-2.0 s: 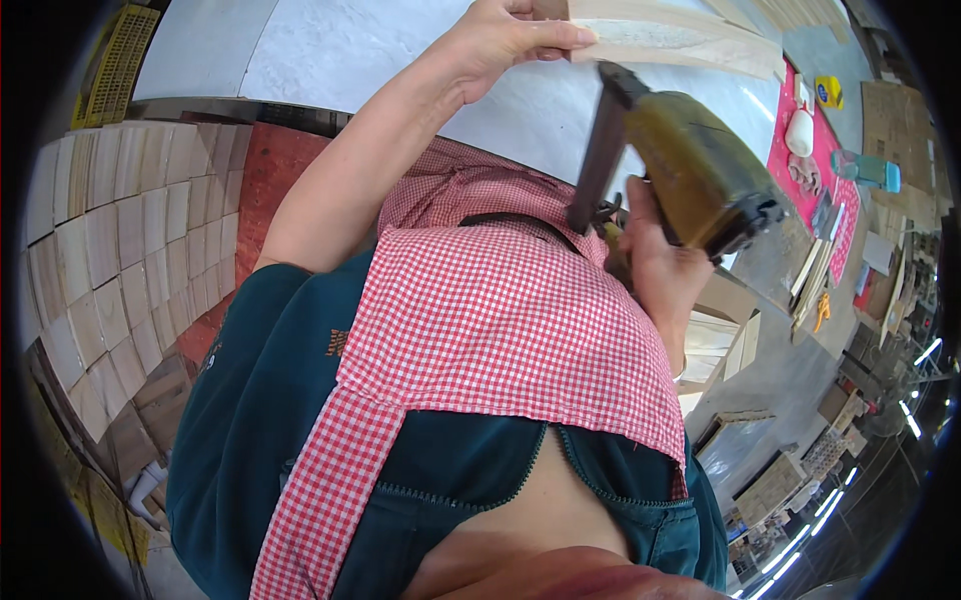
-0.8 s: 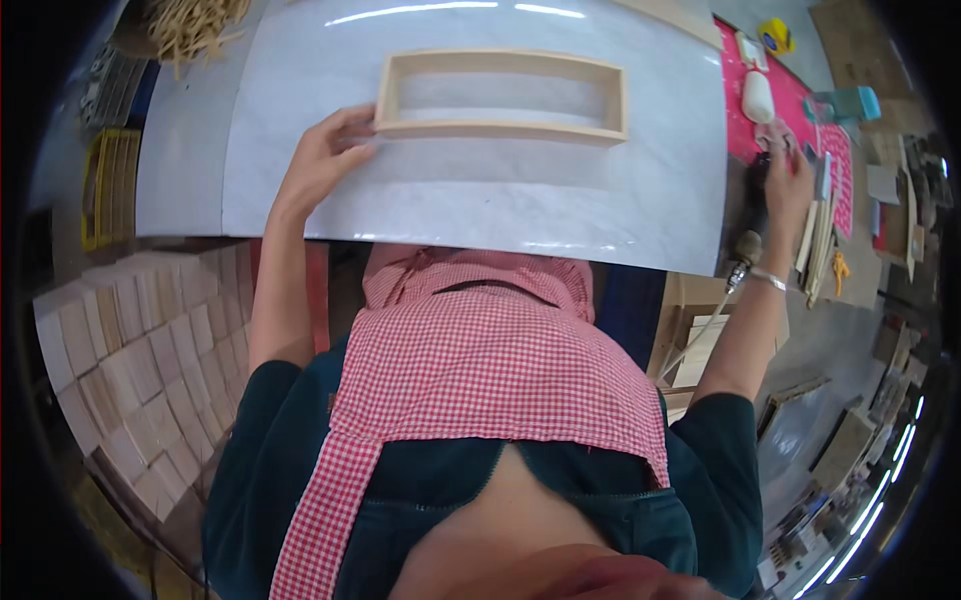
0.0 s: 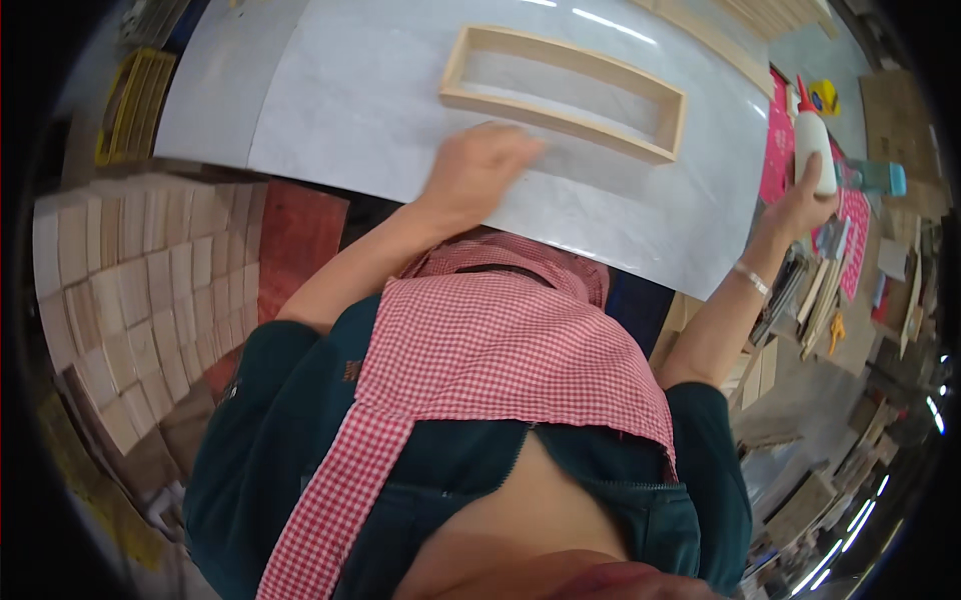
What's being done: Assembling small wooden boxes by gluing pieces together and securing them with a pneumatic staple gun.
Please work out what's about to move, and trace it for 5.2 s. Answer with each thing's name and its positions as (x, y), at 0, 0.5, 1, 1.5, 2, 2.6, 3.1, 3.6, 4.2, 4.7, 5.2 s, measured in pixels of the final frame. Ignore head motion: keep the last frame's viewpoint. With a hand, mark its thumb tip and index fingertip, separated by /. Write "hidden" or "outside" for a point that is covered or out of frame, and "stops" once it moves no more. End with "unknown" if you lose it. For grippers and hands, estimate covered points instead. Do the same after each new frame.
white glue bottle with red nozzle: (812, 144) (544, 115) (530, 91) (538, 51) (576, 46) (676, 97) (732, 136) (745, 157) (732, 206) (545, 119) (549, 119)
left hand: (534, 153)/(515, 161) (553, 185)/(548, 142) (552, 186)/(545, 147) (550, 186)/(543, 151) (547, 187)/(540, 153) (546, 186)/(534, 160) (542, 182)/(529, 158) unknown
right hand: (817, 154)/(820, 168) (564, 112)/(600, 87) (547, 86)/(585, 70) (548, 43)/(593, 39) (585, 39)/(630, 43) (688, 88)/(723, 101) (738, 127)/(762, 147) (752, 147)/(773, 166) (750, 198)/(768, 209) (566, 115)/(607, 98) (565, 111)/(613, 98)

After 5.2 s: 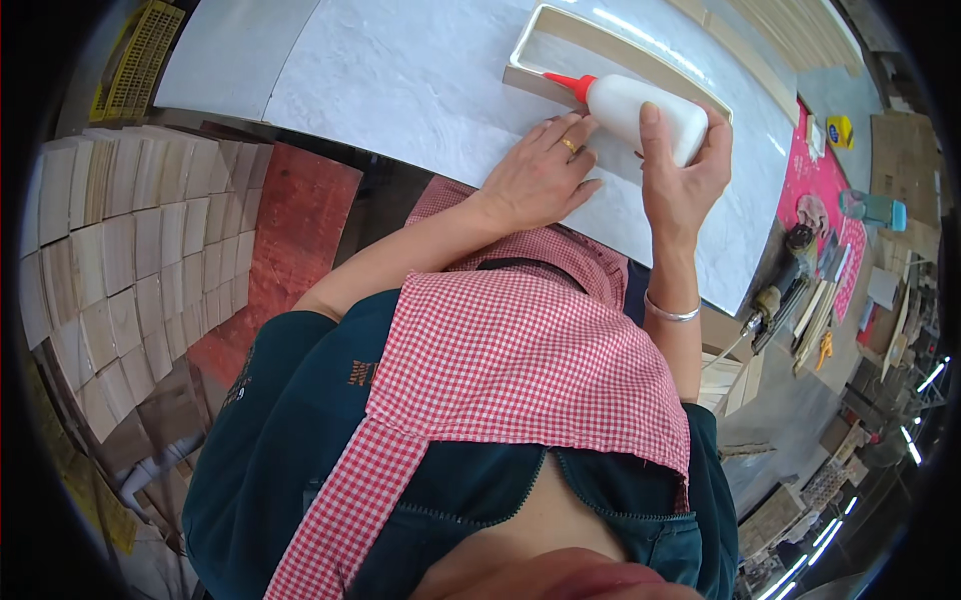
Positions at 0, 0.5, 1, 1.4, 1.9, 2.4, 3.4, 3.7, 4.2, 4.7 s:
rectangular wooden box frame: (619, 78) (619, 78) (619, 78) (619, 78) (619, 78) (619, 78) (619, 78) (619, 78) (619, 78) (607, 103)
white glue bottle with red nozzle: (641, 115) (704, 160) (753, 210) (773, 230) (822, 191) hidden hidden hidden (816, 175) (816, 175)
flat light wooden panel: hidden hidden hidden hidden hidden hidden (721, 406) (743, 415) (687, 100) (629, 66)
left hand: (595, 178)/(588, 154) (590, 176)/(586, 155) (586, 175)/(580, 155) (582, 174)/(582, 152) (572, 181)/(576, 157) (556, 170)/(565, 148) unknown
right hand: (644, 110)/(684, 106) (710, 155)/(742, 158) (761, 203)/(780, 212) (779, 224)/(795, 236) (813, 186)/(825, 210) (826, 191)/(832, 201) (710, 393)/(700, 406) (724, 409)/(723, 401) (732, 206)/(767, 142) (718, 140)/(719, 65)

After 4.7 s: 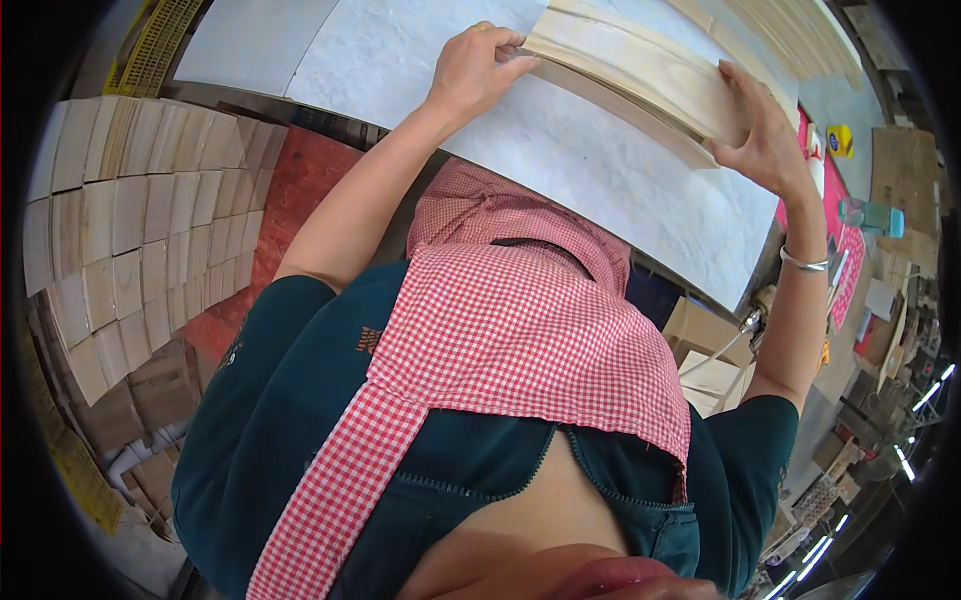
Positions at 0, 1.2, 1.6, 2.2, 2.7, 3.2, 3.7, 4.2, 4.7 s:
rectangular wooden box frame: (616, 102) (604, 101) (609, 106) (618, 109) (599, 136) (604, 140) stops
flat light wooden panel: (637, 66) (621, 70) (629, 76) (639, 78) (621, 104) (623, 114) stops
left hand: (530, 62)/(520, 46) (525, 56)/(517, 46) (511, 61)/(510, 47) (516, 55)/(509, 43) (480, 79)/(477, 70) (476, 101)/(474, 93) (468, 103)/(473, 93) (442, 92)/(447, 82) (446, 87)/(444, 88)
right hand: (720, 139)/(722, 68) (692, 126)/(693, 75) (691, 141)/(716, 83) (715, 173)/(718, 168) (695, 206)/(696, 202) (696, 207)/(695, 204) (697, 203)/(698, 200) (680, 226)/(692, 215) (690, 230)/(706, 221)

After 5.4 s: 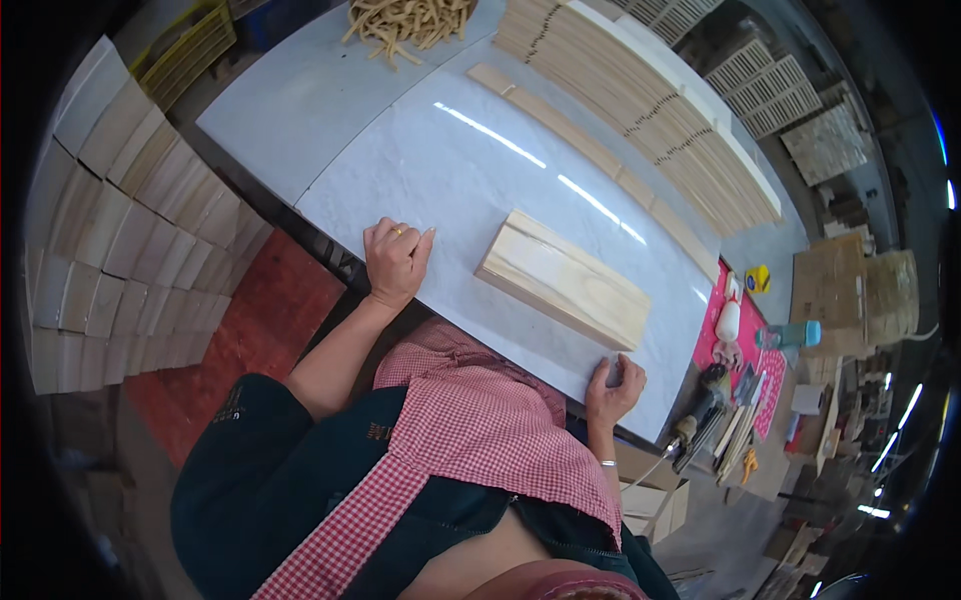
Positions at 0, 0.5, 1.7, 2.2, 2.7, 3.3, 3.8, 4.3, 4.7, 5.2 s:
pneumatic staple gun: (701, 408) (701, 408) (702, 401) (721, 400) (678, 396) (677, 387) (683, 389) (672, 379) (669, 370) (671, 367)
rectangular wooden box frame: (554, 297) (554, 297) (554, 297) (554, 297) (604, 339) (597, 336) (591, 333) (590, 322) stops
flat light wooden panel: (568, 279) (568, 279) (568, 279) (568, 279) (557, 298) (573, 309) (587, 320) (592, 303) (590, 308) (590, 312)
left hand: (429, 237)/(419, 245) (417, 221)/(408, 230) (388, 203)/(364, 220) (501, 223)/(499, 201) (577, 343)/(575, 319) unknown
right hand: (605, 363)/(620, 356) (603, 361)/(615, 355) (688, 406)/(708, 409) (707, 401)/(707, 408) (664, 408)/(665, 422) (662, 397)/(662, 418) (671, 397)/(669, 412) (658, 390)/(657, 411) (656, 380)/(657, 403) (657, 379)/(657, 397)

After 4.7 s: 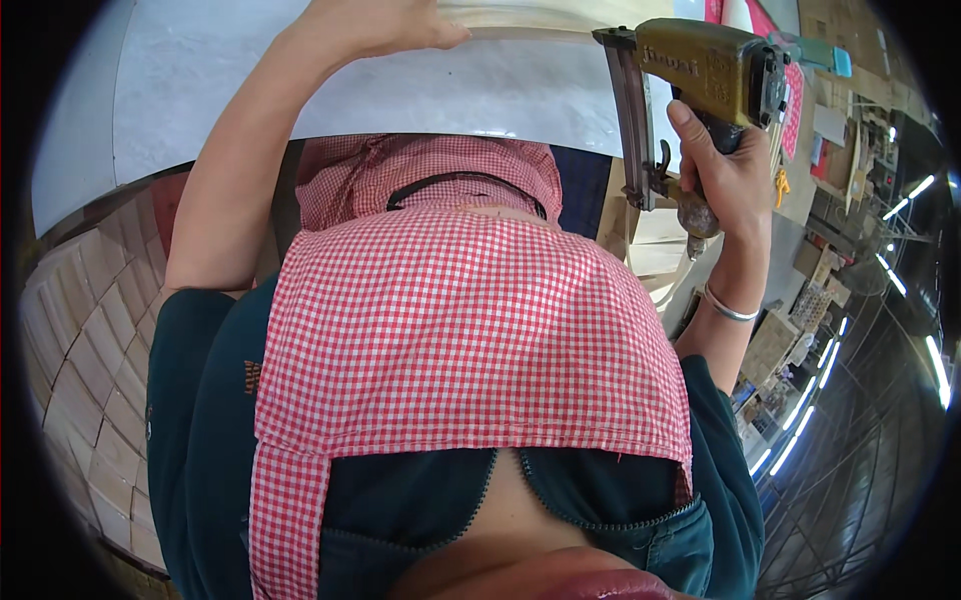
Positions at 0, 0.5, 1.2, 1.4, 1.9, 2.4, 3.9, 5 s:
pneumatic staple gun: (695, 96) (699, 93) (611, 56) (597, 50) (597, 48) (601, 44) (636, 58) (656, 33)
rectangular wooden box frame: (526, 33) (529, 32) (448, 24) (450, 22) (455, 25) (452, 26) (454, 3) (461, 10)
flat light wooden panel: (526, 12) (529, 18) (506, 5) (504, 4) outside outside outside outside
left hand: (422, 54)/(413, 13) (427, 50)/(415, 10) (437, 64)/(442, 29) (438, 67)/(444, 33) (452, 77)/(459, 42) (439, 82)/(447, 33) outside outside
right hand: (671, 106)/(680, 139) (672, 103)/(677, 130) (591, 97)/(610, 89) (570, 94)/(591, 78) (573, 98)/(592, 87) (580, 98)/(603, 76) (610, 100)/(627, 87) (630, 65)/(645, 67)

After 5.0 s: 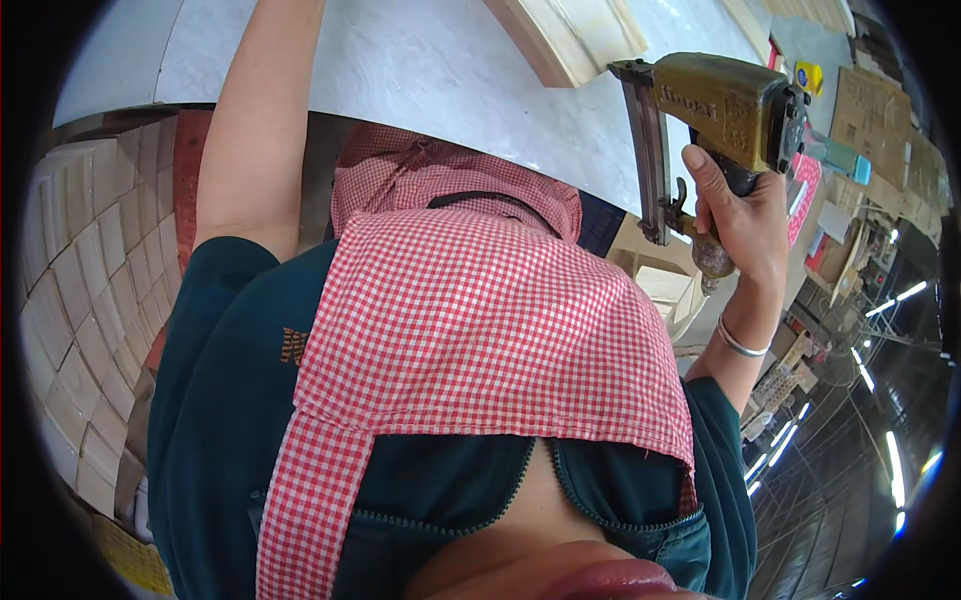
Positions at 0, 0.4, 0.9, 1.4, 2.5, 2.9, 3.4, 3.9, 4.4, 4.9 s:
pneumatic staple gun: (712, 129) (712, 139) (709, 197) (732, 160) (718, 155) (715, 148) (713, 142) (706, 132) (712, 138) (720, 129)
rectangular wooden box frame: (533, 42) (518, 30) (550, 43) (613, 70) (577, 63) (585, 67) (583, 67) (495, 28) (556, 45) (564, 42)
flat light wooden panel: (581, 30) (566, 20) (580, 10) (513, 1) (575, 24) (595, 30) (602, 37) (608, 22) (654, 36) (654, 26)
left hand: outside outside (518, 18)/outside (583, 75)/(567, 10) (515, 68)/outside (547, 79)/(528, 9) (569, 101)/outside (515, 82)/outside (577, 93)/(523, 10) (577, 90)/outside
right hand: (682, 154)/(691, 155) (680, 157)/(688, 167) (687, 203)/(686, 213) (712, 163)/(706, 181) (696, 166)/(695, 183) (688, 160)/(689, 174) (684, 156)/(692, 171) (674, 162)/(683, 163) (675, 170)/(683, 161) (681, 154)/(687, 152)

